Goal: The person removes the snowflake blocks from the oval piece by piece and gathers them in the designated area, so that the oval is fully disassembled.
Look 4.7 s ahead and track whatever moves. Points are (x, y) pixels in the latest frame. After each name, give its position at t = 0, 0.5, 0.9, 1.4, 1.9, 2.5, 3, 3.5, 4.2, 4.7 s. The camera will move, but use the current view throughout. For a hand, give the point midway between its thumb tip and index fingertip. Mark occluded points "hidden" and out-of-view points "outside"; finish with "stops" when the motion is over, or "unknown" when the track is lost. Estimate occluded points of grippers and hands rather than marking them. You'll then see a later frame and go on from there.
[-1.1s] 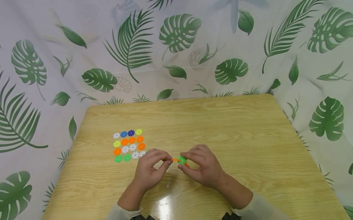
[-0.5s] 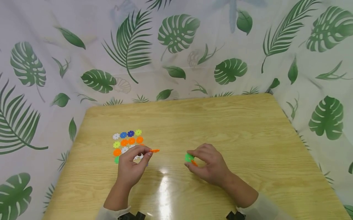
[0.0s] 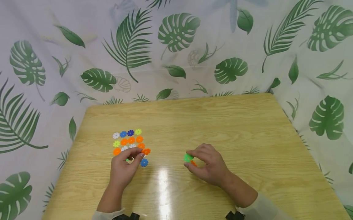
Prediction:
orange snowflake block: (146, 151) (139, 152) (136, 156) (135, 162) stops
green snowflake block: (189, 158) (187, 158) (187, 159) (187, 159) (186, 161) (184, 162) (184, 162) (182, 162) (176, 173) (172, 169)
orange snowflake block: (194, 163) (192, 164) (192, 164) (192, 164) (191, 166) (190, 166) (190, 167) (188, 166) (183, 174) (179, 171)
left hand: (152, 150) (146, 149) (143, 152) (142, 156) (142, 157) (142, 159) (143, 156) (157, 154) (179, 167) (175, 164)
right hand: (190, 155) (189, 156) (189, 156) (189, 156) (188, 158) (186, 159) (186, 159) (185, 158) (182, 168) (180, 169)

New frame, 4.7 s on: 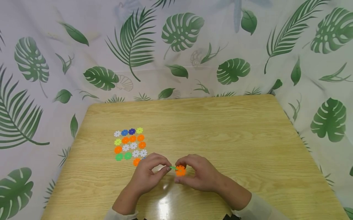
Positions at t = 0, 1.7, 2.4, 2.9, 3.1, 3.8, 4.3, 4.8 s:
green snowflake block: (173, 168) (138, 156) (122, 162) (119, 165) stops
orange snowflake block: (180, 170) (187, 160) (184, 160) (173, 161) (165, 160) (137, 159) (130, 163) (129, 164)
left hand: (176, 163) (143, 153) (129, 157) (126, 159) (125, 159) stops
right hand: (181, 168) (190, 158) (187, 158) (177, 158) (170, 157) (144, 155) (139, 159) (138, 160)

